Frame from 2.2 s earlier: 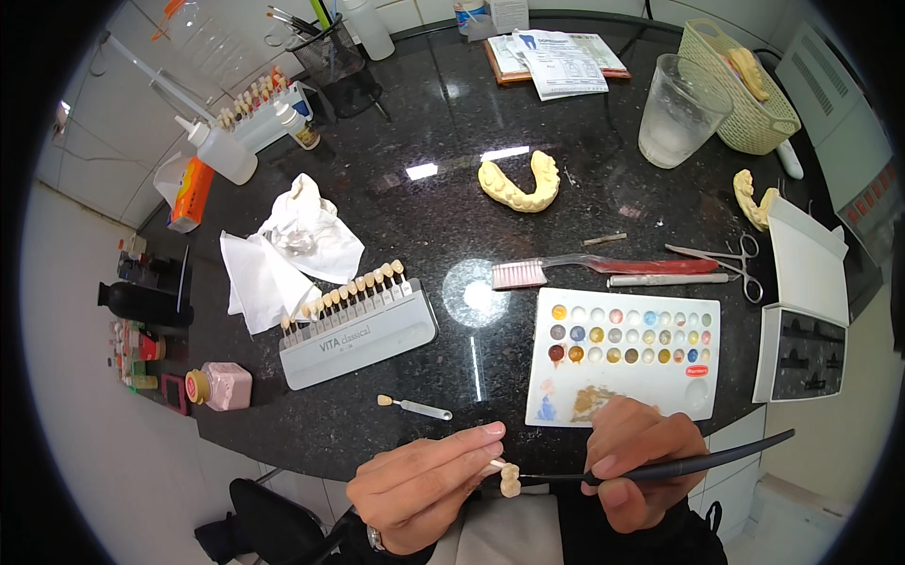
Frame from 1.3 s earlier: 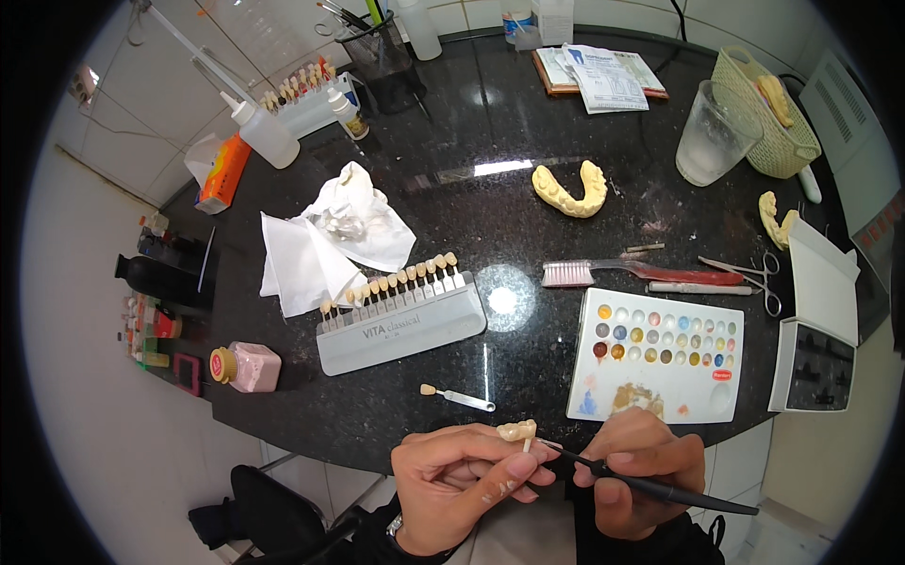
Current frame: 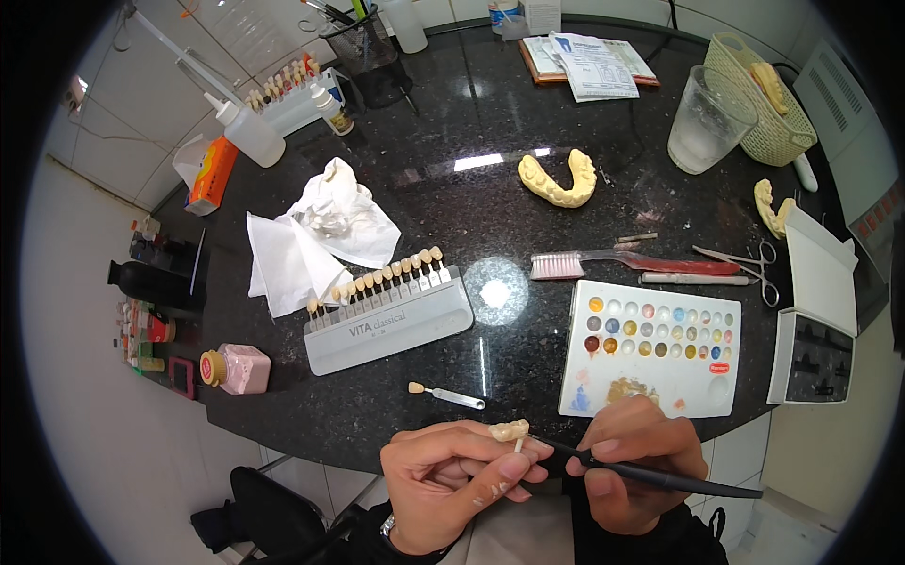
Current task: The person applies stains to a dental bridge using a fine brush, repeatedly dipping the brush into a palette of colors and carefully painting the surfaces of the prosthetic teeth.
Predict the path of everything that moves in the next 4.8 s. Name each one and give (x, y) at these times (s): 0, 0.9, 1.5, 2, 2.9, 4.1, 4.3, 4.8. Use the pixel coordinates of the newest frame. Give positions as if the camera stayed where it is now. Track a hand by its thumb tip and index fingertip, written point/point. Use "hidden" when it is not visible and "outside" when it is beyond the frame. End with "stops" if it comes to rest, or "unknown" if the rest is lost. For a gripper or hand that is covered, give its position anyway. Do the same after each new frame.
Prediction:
right hand: (584, 479)/(617, 442) (578, 473)/(606, 439) (573, 478)/(601, 442) (571, 474)/(599, 438) (575, 470)/(601, 433) (575, 480)/(603, 441) (566, 480)/(594, 439) (564, 480)/(591, 438)

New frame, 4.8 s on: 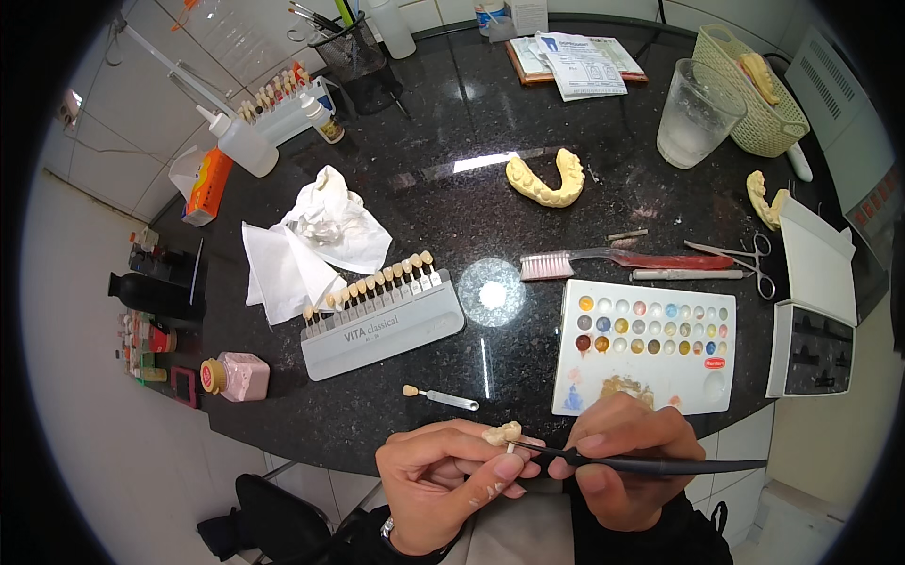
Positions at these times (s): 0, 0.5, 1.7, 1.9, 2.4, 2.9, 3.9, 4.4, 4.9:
dental bridge on a white peg: (503, 434) (503, 435) (529, 467) (532, 470) (530, 470) (496, 465) stops
fine black brush: (642, 465) (643, 463) (656, 483) (663, 474) (661, 476) (656, 478) (644, 470) stops
left hand: (511, 457)/(503, 449) (512, 458)/(505, 447) (510, 443)/(514, 433) (519, 452)/(516, 431) (520, 453)/(516, 431) (469, 443)/(469, 433) (464, 436)/(461, 428) stops
right hand: (558, 479)/(583, 437) (564, 478)/(586, 437) (643, 499)/(644, 460) (644, 490)/(644, 453) (634, 496)/(640, 456) (622, 501)/(635, 461) (570, 489)/(590, 456) (567, 489)/(585, 459) (556, 492)/(575, 460)

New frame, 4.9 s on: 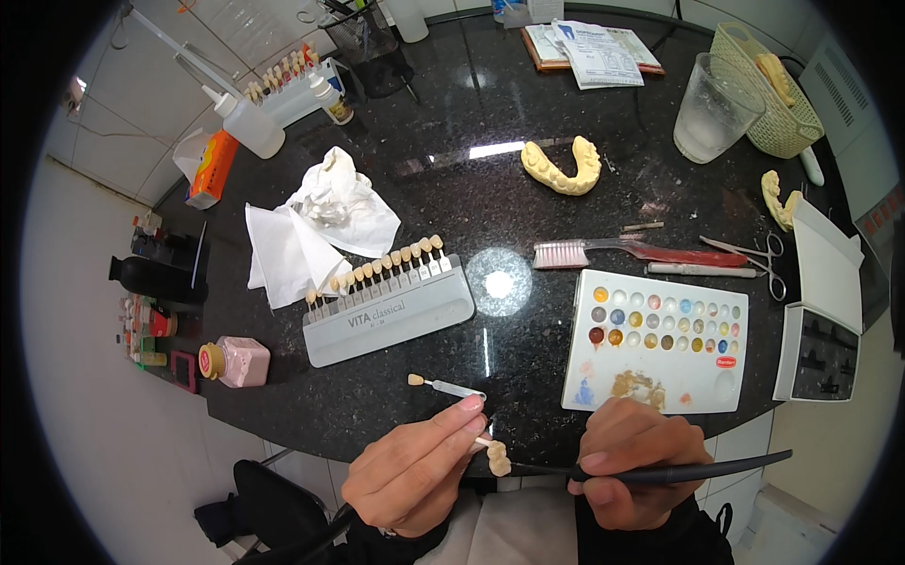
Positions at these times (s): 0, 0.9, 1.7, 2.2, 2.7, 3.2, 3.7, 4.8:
dental bridge on a white peg: (498, 456) (498, 455) (512, 443) (506, 394) (502, 389) stops
fine black brush: (655, 475) (656, 473) (660, 479) (623, 483) (613, 481) stops
left hand: (467, 429)/(471, 419) (464, 427)/(471, 419) (481, 429)/(479, 414) (484, 411)/(475, 401) stops
right hand: (565, 488)/(588, 456) (568, 487)/(589, 453) (579, 485)/(604, 456) (569, 462)/(597, 440) (550, 449)/(567, 428) (548, 456)/(563, 431) (551, 453)/(567, 428) (546, 460)/(561, 432)

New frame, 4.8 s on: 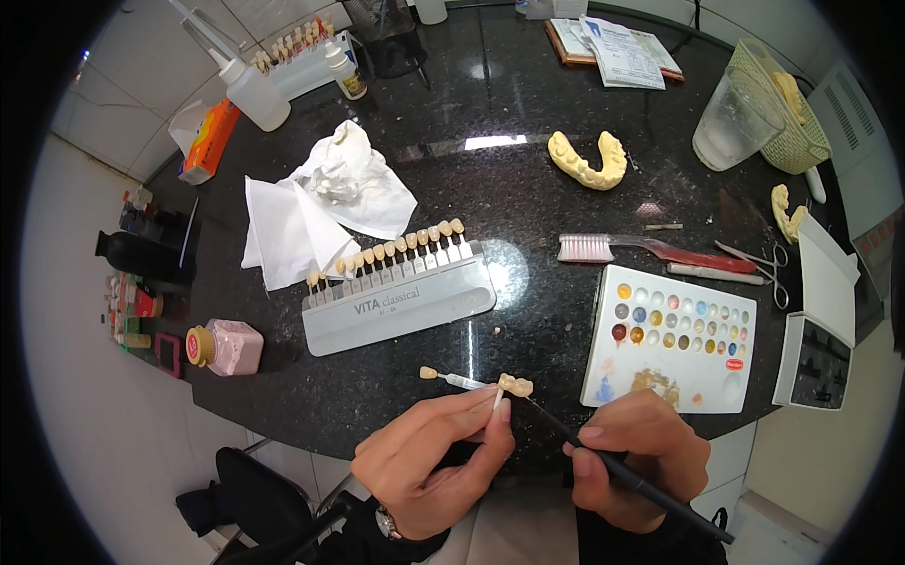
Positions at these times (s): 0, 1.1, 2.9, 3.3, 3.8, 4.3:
fine black brush: (632, 479) (632, 480) (617, 466) stops
right hand: (562, 459)/(585, 431) (562, 461)/(584, 433) (568, 458)/(564, 435) (568, 460)/(564, 436) (570, 458)/(566, 434) (575, 450)/(574, 433)

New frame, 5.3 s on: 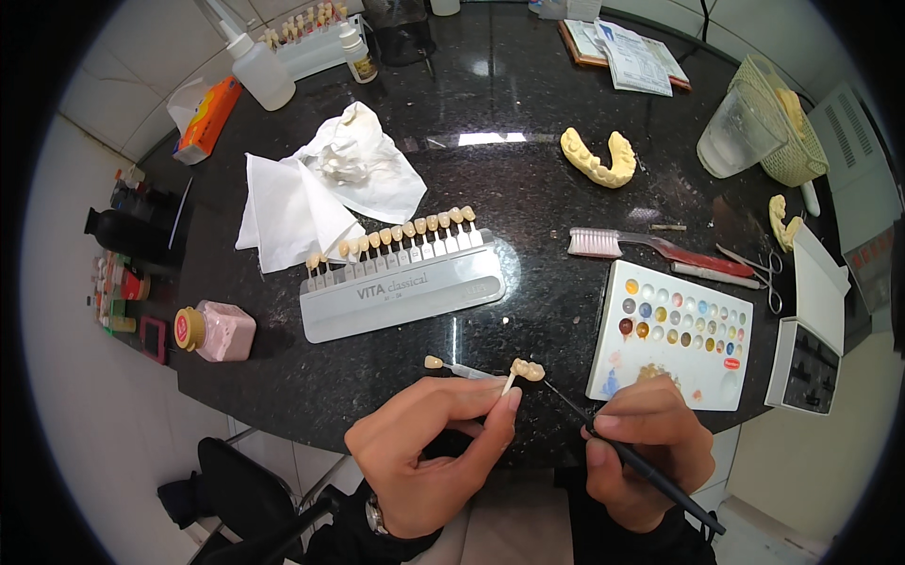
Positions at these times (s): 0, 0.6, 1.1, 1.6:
right hand: (588, 442)/(610, 423) (569, 439)/(592, 412) stops

